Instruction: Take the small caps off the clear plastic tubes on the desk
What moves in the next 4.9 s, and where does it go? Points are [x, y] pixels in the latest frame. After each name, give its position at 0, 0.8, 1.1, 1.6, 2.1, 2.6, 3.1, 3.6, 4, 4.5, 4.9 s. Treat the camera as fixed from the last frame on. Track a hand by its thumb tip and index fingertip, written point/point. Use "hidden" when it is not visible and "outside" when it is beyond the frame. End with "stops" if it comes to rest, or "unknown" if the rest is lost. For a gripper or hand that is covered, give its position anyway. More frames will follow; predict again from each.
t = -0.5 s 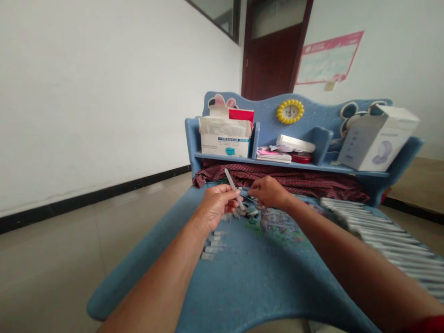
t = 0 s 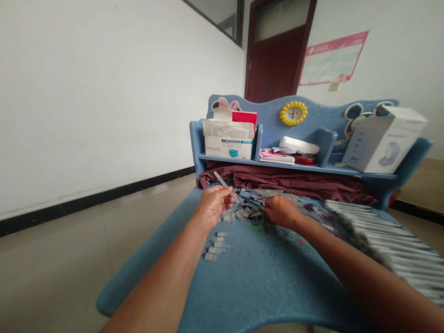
clear plastic tube: [225, 185] [222, 186] [227, 186] [251, 202] [231, 183] [226, 183] [241, 194] [248, 197] stops
left hand: [234, 190]/[231, 192] [231, 188]/[227, 190] [236, 190]/[233, 192] [255, 204]/[255, 205] [226, 182]/[228, 182] [225, 181]/[227, 182] [246, 195]/[247, 196] [253, 198]/[253, 201] stops
right hand: [268, 208]/[269, 211] [272, 227]/[272, 232] [267, 225]/[271, 231] [265, 218]/[269, 227] [268, 217]/[266, 219] [264, 217]/[260, 217] [263, 217]/[262, 219] [264, 217]/[264, 220] [263, 215]/[264, 220] [264, 213]/[264, 218] [266, 208]/[266, 215]

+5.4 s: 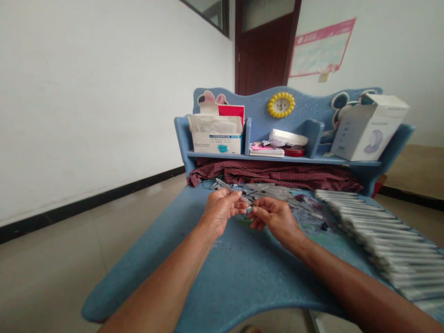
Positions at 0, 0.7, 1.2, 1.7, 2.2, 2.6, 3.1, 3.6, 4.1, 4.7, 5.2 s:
clear plastic tube: [234, 191] [236, 192] [235, 191] [235, 190] [234, 190] [235, 190] [236, 190] [236, 188] [238, 187] [242, 189] [264, 181]
left hand: [243, 193]/[240, 196] [245, 194]/[241, 196] [245, 193]/[241, 195] [245, 193]/[242, 194] [245, 193]/[242, 194] [245, 193]/[242, 194] [246, 194]/[243, 194] [247, 193]/[243, 193] [248, 194]/[244, 192] [251, 197]/[250, 194] [241, 187]/[235, 186]
right hand: [252, 206]/[253, 209] [254, 208]/[252, 215] [254, 211]/[253, 214] [255, 204]/[253, 213] [253, 206]/[255, 211] [255, 204]/[255, 211] [254, 205]/[255, 214] [257, 204]/[255, 215] [259, 205]/[258, 218] [260, 206]/[259, 214] [270, 194]/[274, 198]

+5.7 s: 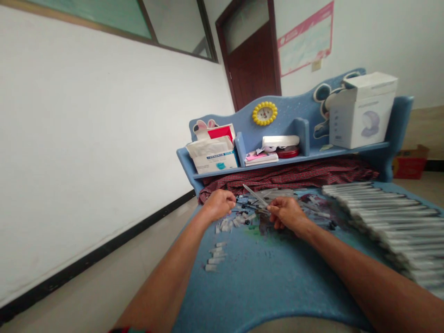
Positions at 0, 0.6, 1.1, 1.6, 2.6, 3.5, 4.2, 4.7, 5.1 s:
clear plastic tube: [257, 196] [254, 199] [254, 200] [252, 202] [251, 205] [250, 205] [249, 207] [246, 209] [247, 209]
left hand: [234, 205]/[237, 206] [239, 213]/[246, 214] [240, 212]/[244, 215] [234, 199]/[233, 198] [237, 214]/[241, 213] [231, 223]/[238, 224] [229, 214]/[233, 212] [227, 208]/[231, 207] [230, 209]/[233, 207]
right hand: [266, 208]/[269, 211] [267, 210]/[267, 213] [267, 210]/[267, 214] [264, 213]/[266, 217] [262, 216]/[264, 220] [264, 215]/[265, 219] [263, 217]/[265, 221] stops

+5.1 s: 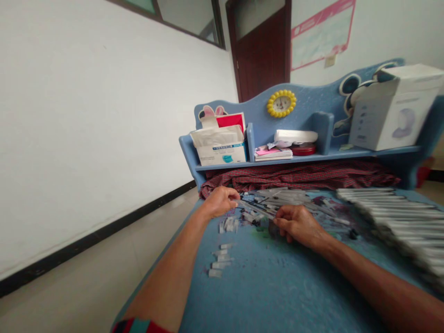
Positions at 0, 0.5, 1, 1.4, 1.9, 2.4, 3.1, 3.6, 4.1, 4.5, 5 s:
clear plastic tube: [257, 208] [253, 205] [254, 206] [256, 209] [255, 203] [258, 196] [422, 210] hidden hidden hidden hidden
thin dark pen refill: hidden hidden hidden hidden hidden hidden hidden hidden hidden [263, 208] [255, 203]
left hand: [238, 206]/[240, 204] [236, 193]/[236, 192] [241, 194]/[238, 194] [244, 197]/[239, 198] [244, 190]/[241, 191] [252, 188]/[250, 191] [257, 193]/[253, 200] [256, 195]/[252, 204] [252, 200]/[248, 206] [245, 201]/[243, 206] [242, 201]/[241, 206]
right hand: [275, 222]/[277, 226] [270, 220]/[272, 226] [270, 222]/[270, 231] [272, 223]/[272, 232] [269, 220]/[269, 227] [270, 209]/[267, 206] outside [435, 205]/[419, 203] [327, 222]/[330, 225] [279, 216]/[279, 214] [268, 208]/[270, 207]

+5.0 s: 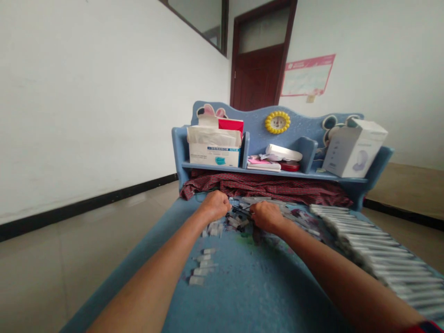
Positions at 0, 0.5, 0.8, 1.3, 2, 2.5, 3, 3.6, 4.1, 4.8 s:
clear plastic tube: hidden hidden hidden hidden hidden hidden hidden [251, 214] [249, 230] [254, 247]
thin dark pen refill: [241, 210] [239, 211] [251, 207] [285, 199] hidden hidden hidden hidden hidden hidden
left hand: [231, 207]/[228, 212] [226, 205]/[225, 211] [228, 206]/[226, 211] [240, 205]/[239, 210] [251, 198]/[252, 200] [259, 203]/[258, 204] [262, 219]/[262, 221] [258, 206]/[255, 204] [259, 221]/[261, 220] [271, 236]/[272, 238]
right hand: [255, 216]/[255, 215] [253, 217]/[252, 216] [264, 212]/[264, 214] [292, 210]/[289, 216] [295, 213]/[290, 218] [295, 218]/[288, 219] [285, 221]/[281, 223] [274, 227]/[268, 229] [269, 225]/[262, 228] [281, 215]/[280, 218]

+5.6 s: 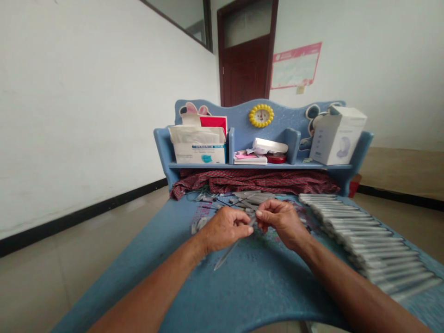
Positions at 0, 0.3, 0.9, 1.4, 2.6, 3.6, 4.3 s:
clear plastic tube: [232, 248] [233, 248] [231, 251] [230, 252] [232, 263] [236, 260] [242, 255]
left hand: [252, 232]/[253, 236] [253, 233]/[252, 237] [253, 238]/[250, 241] [252, 241]/[249, 243] [254, 256]/[251, 255] [255, 258]/[247, 254] [255, 254]/[248, 254]
right hand: [257, 214]/[260, 216] [256, 214]/[258, 218] [256, 221]/[259, 232] [254, 220]/[261, 236] [256, 237]/[268, 247] [255, 228]/[268, 244] [255, 231]/[271, 248]

